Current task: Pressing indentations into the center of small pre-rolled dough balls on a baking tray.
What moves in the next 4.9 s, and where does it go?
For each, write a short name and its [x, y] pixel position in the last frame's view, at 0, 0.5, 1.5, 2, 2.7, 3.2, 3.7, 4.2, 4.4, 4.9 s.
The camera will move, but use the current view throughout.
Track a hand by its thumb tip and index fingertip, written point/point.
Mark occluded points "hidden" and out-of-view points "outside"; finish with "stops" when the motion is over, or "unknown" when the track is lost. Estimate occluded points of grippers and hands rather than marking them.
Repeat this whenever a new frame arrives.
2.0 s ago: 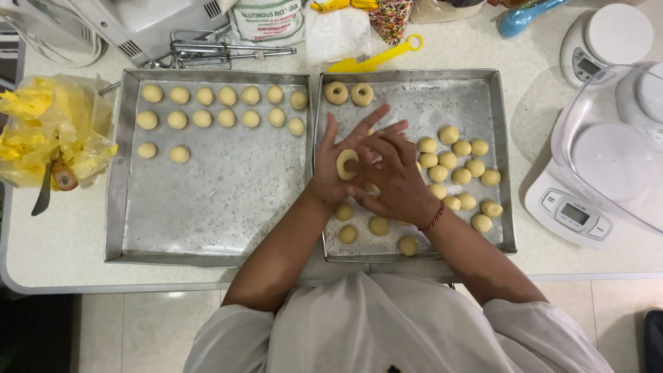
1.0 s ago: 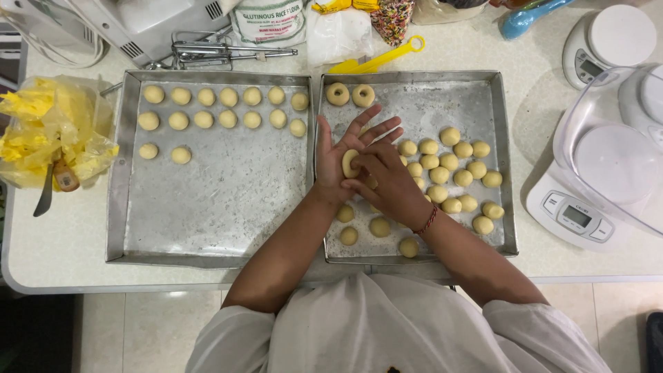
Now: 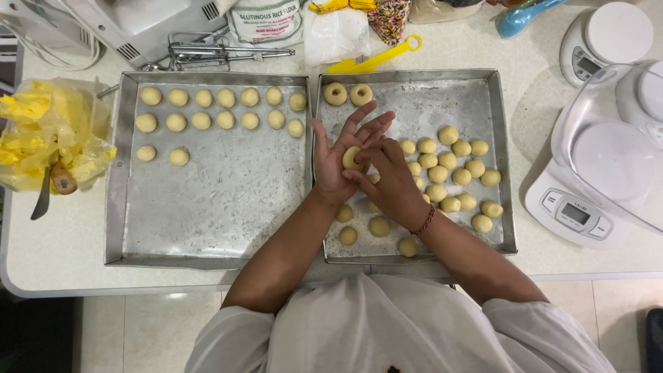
pale yellow dough ring: [353, 159] [347, 159] [353, 161] [368, 158] [364, 148] [351, 159] [354, 161] [345, 160] [344, 160] [351, 164]
left hand: [306, 119]/[371, 100] [300, 119]/[365, 100] [306, 116]/[375, 100] [320, 119]/[381, 104] [315, 119]/[381, 106] [306, 117]/[371, 101] [305, 118]/[371, 102] stops
right hand: [347, 170]/[358, 160] [359, 168]/[361, 159] [373, 153]/[374, 152] [368, 160]/[373, 145] [356, 162]/[365, 149] [369, 164]/[357, 156] [350, 175]/[357, 163] [340, 206]/[343, 144] [335, 205]/[335, 150] [359, 171]/[353, 148]

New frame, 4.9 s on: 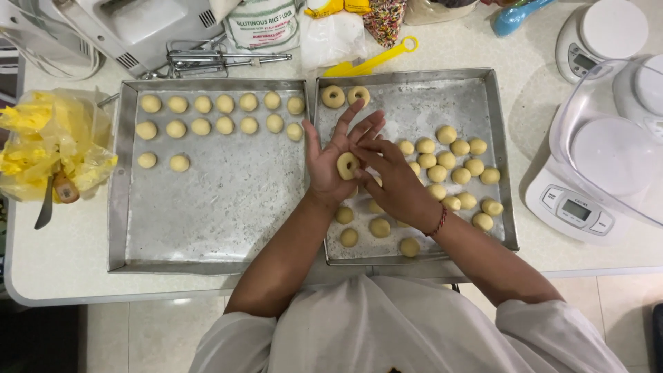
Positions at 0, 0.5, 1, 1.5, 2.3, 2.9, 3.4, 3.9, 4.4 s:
pale yellow dough ring: [348, 166] [385, 102] [378, 95] stops
pale yellow dough piece: [445, 135] [445, 135] [445, 135] [445, 135] [396, 141] [343, 163] [339, 162] stops
left hand: [298, 124]/[360, 101] [314, 119]/[355, 110] [348, 127]/[380, 123] [331, 120]/[363, 114] [311, 116]/[357, 104] [297, 119]/[358, 103] [300, 120]/[358, 100] [294, 122]/[352, 100] [293, 121]/[357, 98]
right hand: [357, 172]/[350, 150] [387, 100]/[390, 87] [383, 93]/[382, 86] [442, 88]/[446, 87] [395, 156]/[397, 122] [344, 175]/[339, 156] [343, 183]/[330, 152] [338, 198]/[328, 157] [335, 205]/[327, 153]

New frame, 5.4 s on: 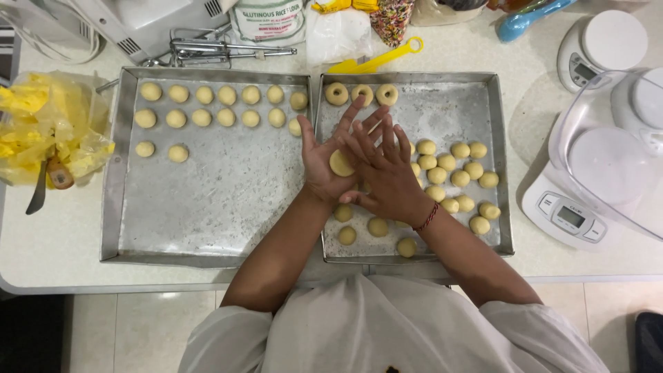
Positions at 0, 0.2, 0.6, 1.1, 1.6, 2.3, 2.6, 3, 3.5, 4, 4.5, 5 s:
right hand: [337, 204]/[337, 141] [340, 202]/[341, 140] [335, 208]/[335, 147] [333, 211]/[331, 152] [336, 202]/[341, 139] [331, 217]/[330, 154] [332, 213]/[330, 153] [352, 186]/[350, 151] [345, 192]/[346, 164] [341, 192]/[349, 167] [346, 191]/[350, 169] [350, 181]/[354, 169]

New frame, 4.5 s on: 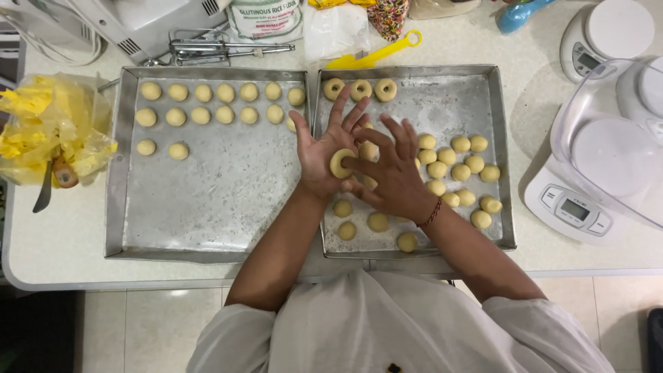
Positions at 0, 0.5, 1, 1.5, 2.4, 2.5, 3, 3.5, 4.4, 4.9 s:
left hand: [286, 115]/[349, 87] [296, 116]/[363, 95] [298, 113]/[363, 95] [296, 112]/[360, 91] [304, 112]/[373, 99] [303, 110]/[372, 98] [301, 114]/[366, 98] stops
right hand: [341, 186]/[345, 164] [346, 176]/[350, 164] [354, 162]/[352, 157] [351, 162]/[346, 158] [355, 160]/[357, 153] [361, 152]/[371, 149] [344, 167]/[353, 154] [357, 154]/[355, 145] [338, 173]/[352, 157] [348, 166]/[352, 157]

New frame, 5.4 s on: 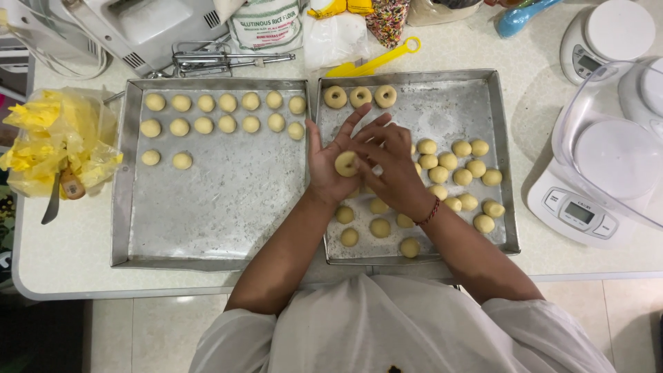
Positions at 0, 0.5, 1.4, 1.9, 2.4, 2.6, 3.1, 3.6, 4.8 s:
pale yellow dough piece: [348, 164] [349, 156] [355, 166] [417, 99] [408, 95] stops
pale yellow dough piece: [461, 148] [461, 148] [461, 148] [461, 148] [461, 148] [461, 148] [461, 148] [463, 150] [334, 160]
left hand: [301, 121]/[368, 105] [303, 122]/[367, 105] [304, 122]/[363, 104] [315, 122]/[360, 115] [320, 121]/[359, 117] [321, 122]/[359, 117] [322, 121]/[360, 118] [319, 119]/[356, 113] [296, 120]/[356, 104]
right hand: [355, 158]/[349, 149] [342, 172]/[353, 159] [354, 172]/[355, 156] [415, 97]/[424, 85] [419, 82]/[419, 79] [418, 102]/[417, 85] [458, 117]/[464, 121] [461, 164]/[457, 147] [335, 209]/[338, 149]

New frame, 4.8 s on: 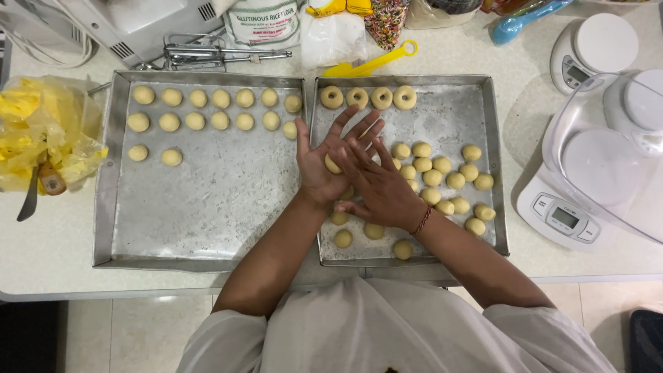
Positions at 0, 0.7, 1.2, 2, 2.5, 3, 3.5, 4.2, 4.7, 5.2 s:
left hand: [295, 121]/[356, 106] [292, 122]/[355, 102] [292, 122]/[358, 100] [293, 122]/[357, 101] [285, 123]/[353, 98] [286, 121]/[353, 98] [285, 123]/[351, 98] [284, 125]/[344, 98] [288, 123]/[356, 98] [285, 123]/[349, 97]
right hand: [332, 211]/[338, 151] [338, 221]/[344, 151] [339, 210]/[348, 143] [339, 216]/[347, 145] [353, 188]/[342, 144] [336, 215]/[333, 159] [336, 212]/[333, 155] [332, 219]/[325, 164] [351, 190]/[350, 161] [338, 197]/[339, 173]

